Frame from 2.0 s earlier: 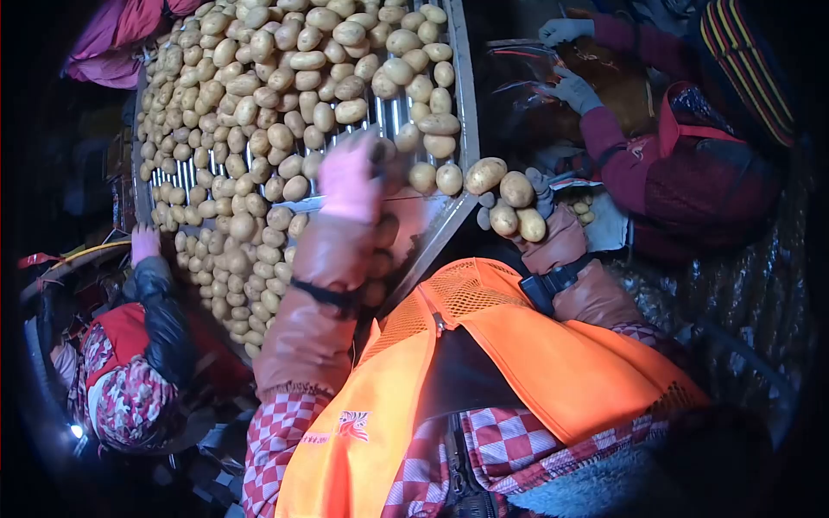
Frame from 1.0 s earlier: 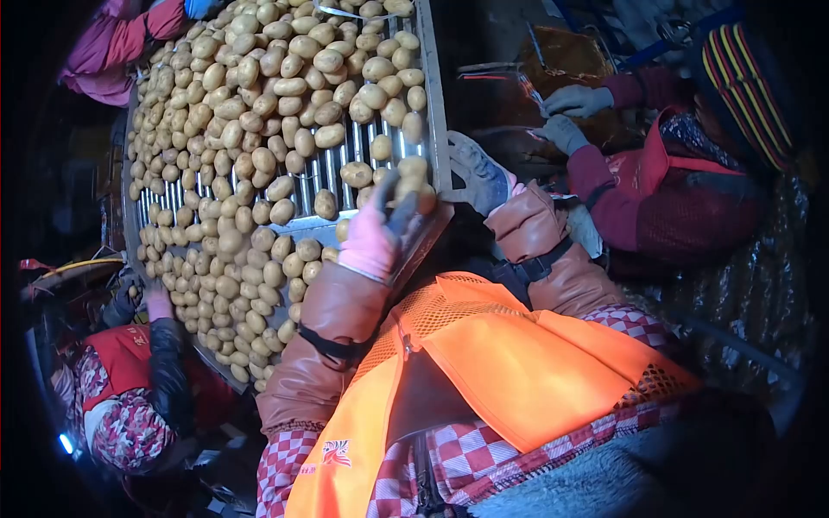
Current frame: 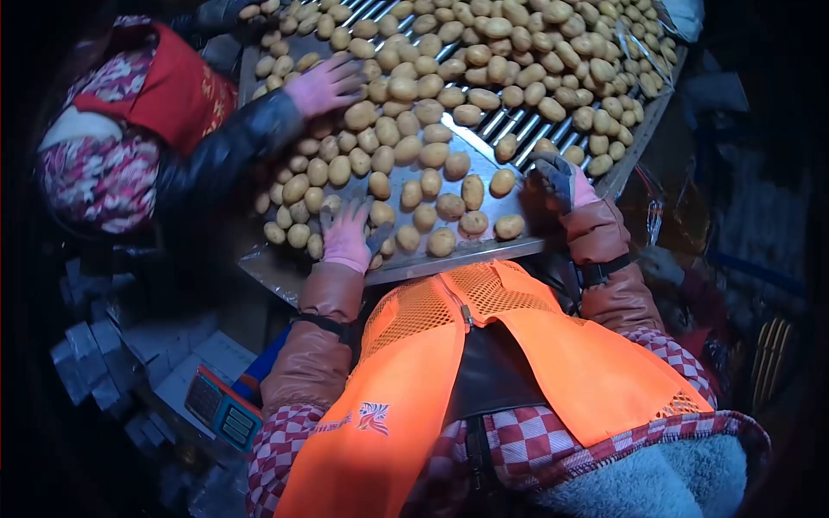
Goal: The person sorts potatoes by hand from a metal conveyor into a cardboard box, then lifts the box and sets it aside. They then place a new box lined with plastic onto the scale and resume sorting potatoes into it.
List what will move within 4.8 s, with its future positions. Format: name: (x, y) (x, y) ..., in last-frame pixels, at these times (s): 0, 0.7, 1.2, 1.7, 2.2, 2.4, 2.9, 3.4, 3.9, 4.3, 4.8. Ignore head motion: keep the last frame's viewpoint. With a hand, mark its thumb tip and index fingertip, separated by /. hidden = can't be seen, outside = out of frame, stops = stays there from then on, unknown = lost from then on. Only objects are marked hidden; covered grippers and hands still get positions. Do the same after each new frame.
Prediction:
large yellow potato: hidden hidden hidden hidden (437, 145) (493, 159) (565, 182) (577, 173) (585, 199) (538, 195) (530, 171)
bunch of loose yellow potatoes: (343, 194) (316, 166) (317, 184) (330, 170) (346, 149) (358, 156) (400, 185) (385, 160) (361, 187) (359, 182) (371, 167)
left hand: (386, 228)/(374, 198) (363, 149)/(341, 123) (366, 211)/(360, 190) (332, 190)/(328, 156) (421, 122)/(424, 147) (416, 113)/(410, 115) (442, 243)/(445, 200) (412, 156)/(400, 122) (354, 223)/(337, 215) (411, 197)/(408, 170) (364, 169)/(364, 153)
right hand: (538, 163)/(531, 158) (397, 146)/(394, 121) (498, 144)/(505, 122) (477, 216)/(471, 172) (453, 180)/(460, 122) (477, 182)/(482, 138) (576, 182)/(544, 174) (598, 168)/(557, 166) (597, 184)/(581, 183) (557, 169)/(530, 173) (527, 188)/(540, 137)

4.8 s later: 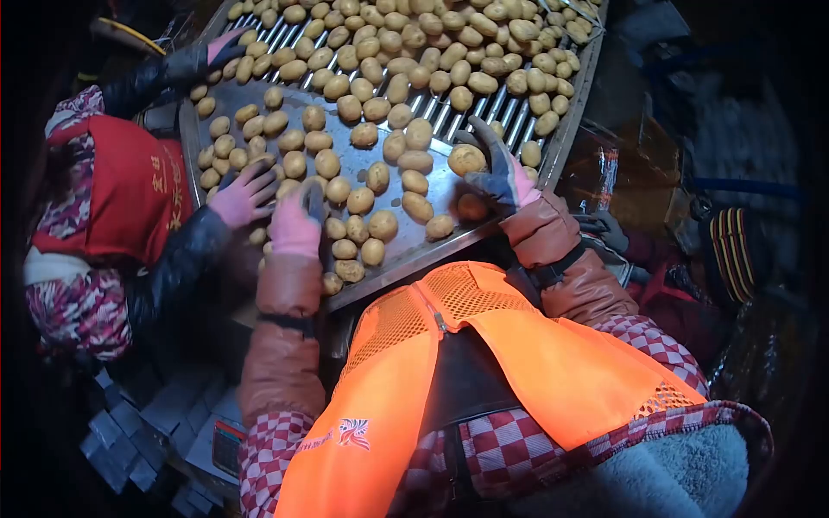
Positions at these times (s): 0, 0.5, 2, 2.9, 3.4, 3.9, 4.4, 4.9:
bunch of loose yellow potatoes: (317, 194) (310, 216) (275, 195) (273, 246) (248, 238) (259, 232) (263, 209) (283, 215)
left hand: (310, 200)/(306, 185) (325, 231)/(305, 208) (304, 159)/(293, 142) (360, 260)/(350, 238) (285, 276)/(276, 266) (347, 260)/(328, 236) (273, 205)/(271, 181) (288, 194)/(288, 172)
right hand: (468, 179)/(471, 121) (450, 175)/(450, 143) (343, 250)/(321, 230) (314, 205)/(295, 184) (300, 135)/(302, 99) (321, 228)/(300, 213) (357, 230)/(338, 193) (428, 191)/(430, 172)

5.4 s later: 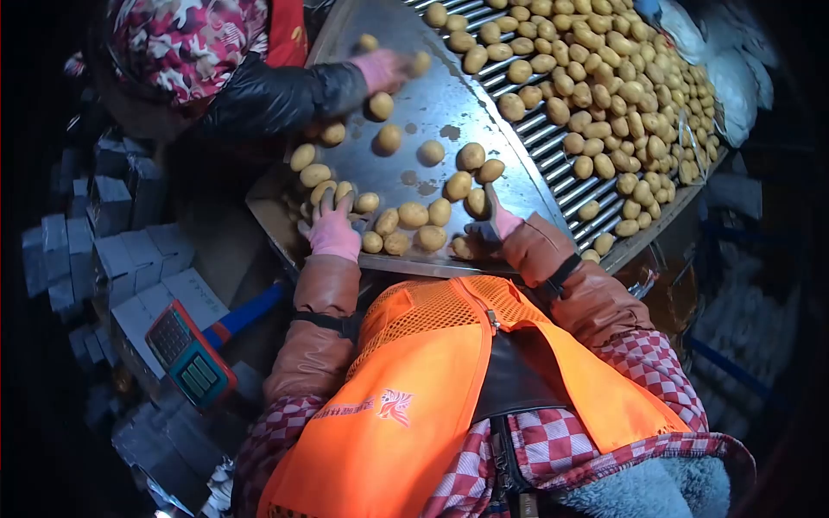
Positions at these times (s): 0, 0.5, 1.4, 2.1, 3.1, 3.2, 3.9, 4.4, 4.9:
bunch of loose yellow potatoes: (369, 201) (346, 179) (378, 190) (380, 191) (457, 169) (430, 164) (421, 182) (436, 154) (460, 188)
left hand: (354, 225)/(348, 198) (371, 234)/(378, 209) (338, 180)/(343, 157) (409, 197)/(419, 180) (413, 191)/(414, 163) (393, 166)/(383, 140) (419, 197)/(426, 177) (467, 164)/(462, 155) (477, 216)/(483, 190)
right hand: (462, 226)/(463, 190) (484, 159)/(487, 140) (509, 207)/(507, 197) (460, 200)/(453, 190) (605, 338)/(600, 321) (597, 350)/(602, 343) (555, 216)/(555, 207) (547, 230)/(546, 218) (561, 241)/(541, 243)

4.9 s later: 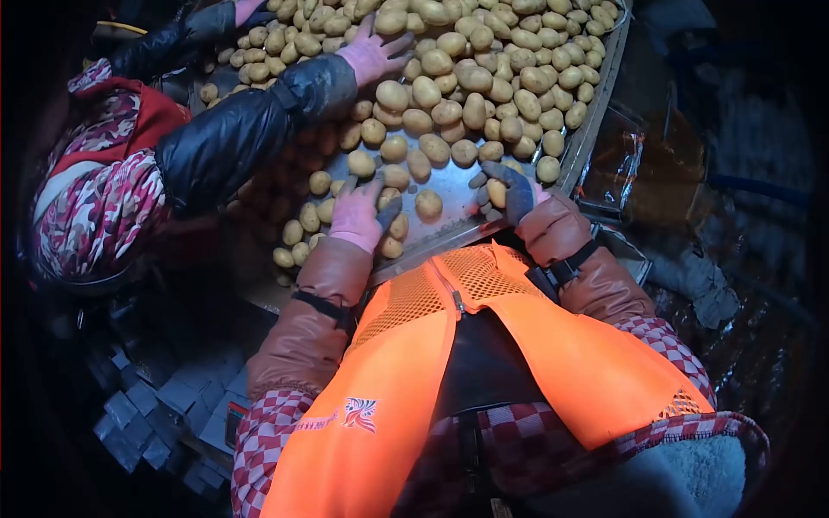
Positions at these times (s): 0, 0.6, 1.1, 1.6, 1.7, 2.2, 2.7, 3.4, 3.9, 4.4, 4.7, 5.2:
handful of yellow potatoes: (496, 193) (484, 182) (511, 142) (529, 179) (576, 206) hidden hidden hidden hidden hidden hidden hidden
handful of yellow potatoes: hidden hidden hidden hidden hidden hidden hidden hidden hidden hidden (485, 163) (532, 200)
bunch of loose yellow potatoes: (343, 194) (333, 163) (369, 175) (359, 167) (356, 168) (354, 173) (352, 177) (320, 174) (371, 148) (398, 130) stops
left hand: (395, 199)/(386, 174) (402, 146)/(395, 143) (348, 105)/(345, 96) (371, 136)/(371, 123) (348, 152)/(345, 140) (415, 169)/(406, 149) (415, 179)/(404, 154) (434, 122)/(456, 88) (377, 111)/(368, 111) (397, 106)/(388, 100) (450, 121)/(445, 106) (497, 179)/(490, 162)
right hand: (487, 171)/(471, 184) (459, 159)/(446, 161) (515, 114)/(486, 112) (553, 148)/(507, 158) (596, 182)/(560, 189) (508, 174)/(514, 151) (507, 139)/(508, 111) (493, 149)/(503, 127) (528, 136)/(525, 127) (515, 130)/(507, 121) (490, 137)/(467, 142) (564, 179)/(522, 174)

